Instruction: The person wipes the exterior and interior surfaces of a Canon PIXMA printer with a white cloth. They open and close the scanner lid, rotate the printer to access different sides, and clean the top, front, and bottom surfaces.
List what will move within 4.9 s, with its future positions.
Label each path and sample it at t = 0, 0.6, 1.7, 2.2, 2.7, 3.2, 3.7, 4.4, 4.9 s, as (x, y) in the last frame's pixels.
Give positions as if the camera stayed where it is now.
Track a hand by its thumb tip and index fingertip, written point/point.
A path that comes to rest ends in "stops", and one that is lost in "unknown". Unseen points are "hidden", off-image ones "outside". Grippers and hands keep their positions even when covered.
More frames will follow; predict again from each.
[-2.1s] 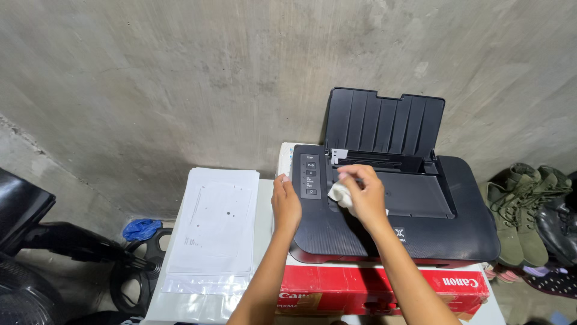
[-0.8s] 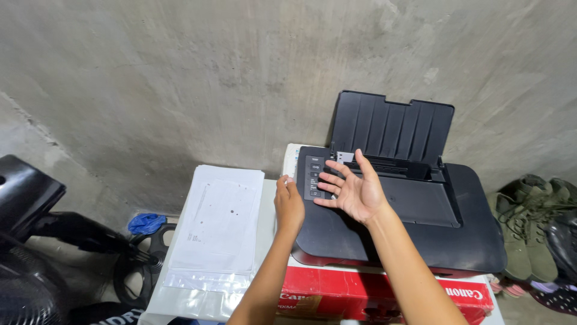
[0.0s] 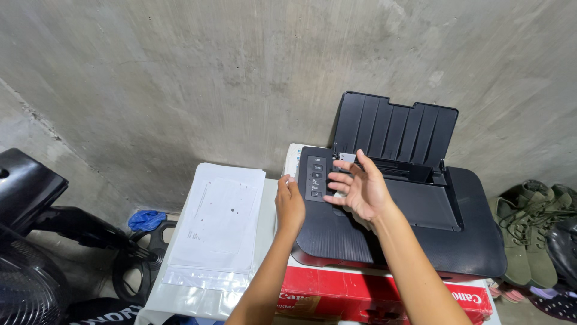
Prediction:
white cloth: (360, 219) (360, 219) (360, 219) (360, 219) (343, 169) (353, 126) (370, 84) (416, 122) (431, 146)
left hand: (290, 180)/(290, 177) (291, 180)/(289, 176) (293, 181)/(288, 177) (293, 181)/(289, 177) (306, 174)/(293, 165) (305, 163)/(296, 151) (298, 160)/(296, 156) (299, 164)/(290, 160) (298, 163)/(288, 157)
right hand: (361, 152)/(332, 163) (332, 159)/(328, 154) (325, 161)/(320, 157) (324, 162)/(320, 156) (344, 185)/(344, 175) (351, 183)/(347, 176) (320, 148)/(320, 144) (329, 156)/(328, 149) (334, 167)/(334, 162)

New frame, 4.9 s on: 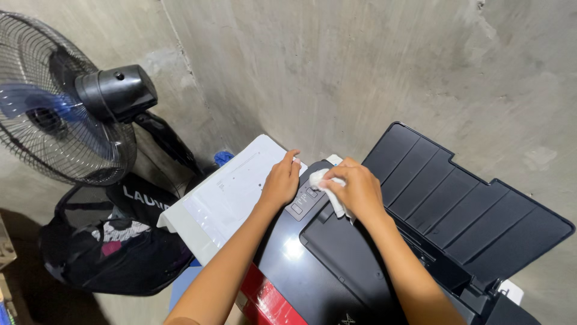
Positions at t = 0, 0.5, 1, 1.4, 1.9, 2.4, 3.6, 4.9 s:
white cloth: (330, 190) (337, 181) (319, 199) (302, 242) (278, 212) (324, 257) (321, 265) (312, 221)
left hand: (297, 161)/(297, 153) (295, 158)/(297, 150) (295, 156)/(299, 149) (300, 159)/(305, 150) (281, 175)/(303, 176) (266, 206)/(281, 198) (267, 212)/(278, 193) (278, 192)/(290, 174)
right hand: (324, 183)/(328, 179) (333, 173)/(336, 171) (318, 187)/(320, 185) (295, 248)/(295, 240) (266, 218)/(266, 210) (301, 265)/(302, 256) (292, 282)/(310, 258) (300, 222)/(301, 217)

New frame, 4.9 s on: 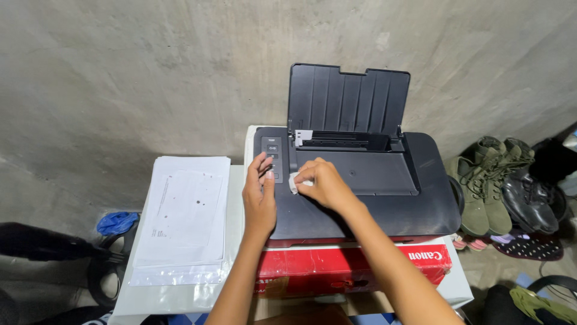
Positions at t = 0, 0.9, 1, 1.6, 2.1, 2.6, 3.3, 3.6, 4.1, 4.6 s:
black Canon printer: (353, 182) (353, 182) (353, 182) (353, 182) (353, 182) (353, 182) (351, 187) (348, 186) (351, 189) (353, 166)
white cloth: (296, 182) (368, 169) (387, 169) (459, 154) (445, 153) (333, 152) (433, 146) (434, 151) (440, 167) hidden
left hand: (269, 173)/(263, 155) (291, 97)/(275, 90) (292, 87)/(280, 83) (292, 150)/(292, 136) (298, 168)/(292, 163) (275, 157)/(261, 148) (247, 142)/(256, 157) (251, 135)/(268, 152) (265, 139)/(275, 152) (256, 116)/(268, 127)
right hand: (297, 185)/(294, 181) (369, 184)/(367, 178) (389, 181)/(385, 175) (463, 156)/(468, 156) (445, 155)/(446, 157) (333, 171)/(324, 153) (433, 147)/(432, 149) (431, 158)/(420, 158) (417, 164)/(405, 169) (434, 132)/(419, 137)

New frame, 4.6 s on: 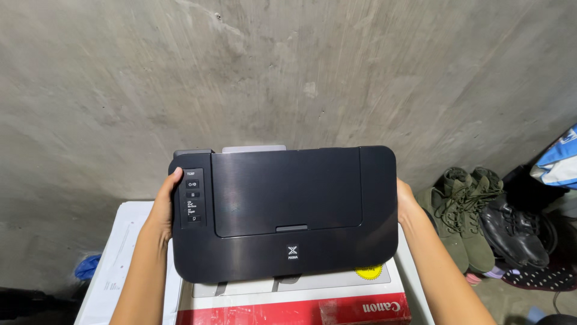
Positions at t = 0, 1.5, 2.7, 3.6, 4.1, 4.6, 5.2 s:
black Canon printer: (285, 213) (298, 223) (293, 232) (275, 238) (264, 241) (260, 237) (273, 232)
white cloth: hidden (414, 187) (231, 230) (225, 235) (240, 219) (252, 199) (354, 184)
left hand: (178, 169)/(199, 177) (167, 260)/(175, 207) (168, 232)/(181, 197) (160, 238)/(148, 191) (153, 241)/(138, 196) (152, 240)/(139, 196) (234, 234)/(230, 149)
right hand: (383, 171)/(370, 176) (413, 198)/(407, 185) (242, 233)/(243, 226) (236, 230)/(232, 227) (241, 236)/(241, 224) (262, 196)/(261, 183) (363, 188)/(364, 183)

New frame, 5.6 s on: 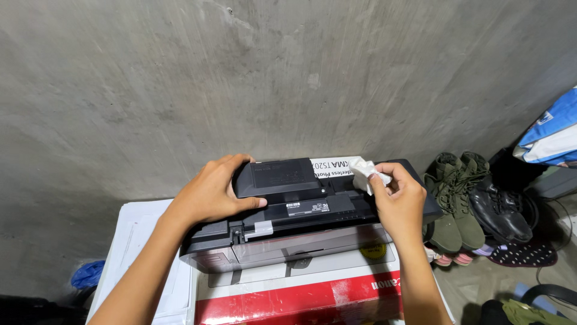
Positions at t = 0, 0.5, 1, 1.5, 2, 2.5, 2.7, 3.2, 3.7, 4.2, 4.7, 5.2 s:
black Canon printer: (308, 209) (313, 209) (312, 211) (317, 215) (321, 215) (322, 216) (320, 214) (320, 214) (321, 213) (324, 216) stops
white cloth: (366, 174) (324, 200) (336, 195) (280, 217) (258, 220) (285, 218) (316, 213) (342, 210) (285, 238) (305, 234) (282, 239) (268, 242)
left hand: (264, 205)/(250, 162) (262, 206)/(248, 157) (221, 158)/(223, 139) (214, 161)/(212, 141) (237, 168)/(225, 144) (237, 169)/(228, 146) (235, 169)/(226, 148) (233, 165)/(224, 146) (235, 166)/(221, 146) (226, 163)/(215, 145) stops
right hand: (373, 174)/(375, 170) (332, 202)/(332, 197) (350, 208)/(345, 201) (292, 228)/(282, 223) (270, 247)/(253, 239) (301, 241)/(289, 231) (333, 235)/(322, 225) (361, 231)/(348, 218) (304, 243)/(291, 239) (316, 234)/(308, 229) (287, 240)/(284, 235) (266, 243)/(267, 235)

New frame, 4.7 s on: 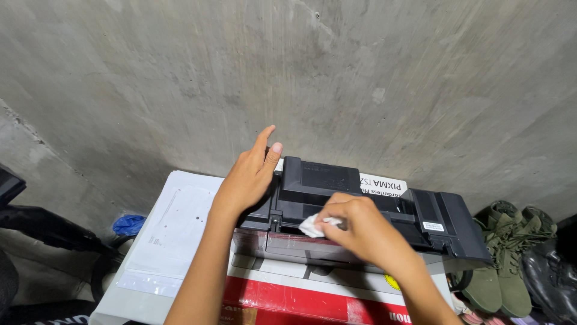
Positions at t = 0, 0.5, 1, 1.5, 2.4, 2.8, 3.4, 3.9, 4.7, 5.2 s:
black Canon printer: (359, 219) (355, 217) (338, 208) (347, 209) (349, 208) (347, 205) (344, 204) (345, 204) (343, 205) (338, 203)
white cloth: (314, 226) (300, 224) (406, 211) (399, 214) (381, 226) (397, 223) (372, 212) (367, 207) (432, 193) (429, 173)
left hand: (278, 144)/(270, 128) (280, 145)/(272, 129) (311, 180)/(313, 169) (383, 230)/(379, 220) (294, 216)/(291, 213) (297, 214)/(291, 210) (303, 208)/(293, 207) (304, 206)/(293, 205) (304, 203)/(292, 207) (300, 202)/(289, 206)
right hand: (319, 227)/(316, 222) (299, 224)/(301, 218) (406, 213)/(402, 200) (401, 217)/(401, 208) (378, 229)/(375, 222) (387, 223)/(381, 219) (362, 215)/(359, 210) (367, 216)/(362, 210) (434, 196)/(431, 183) (430, 178)/(433, 168)

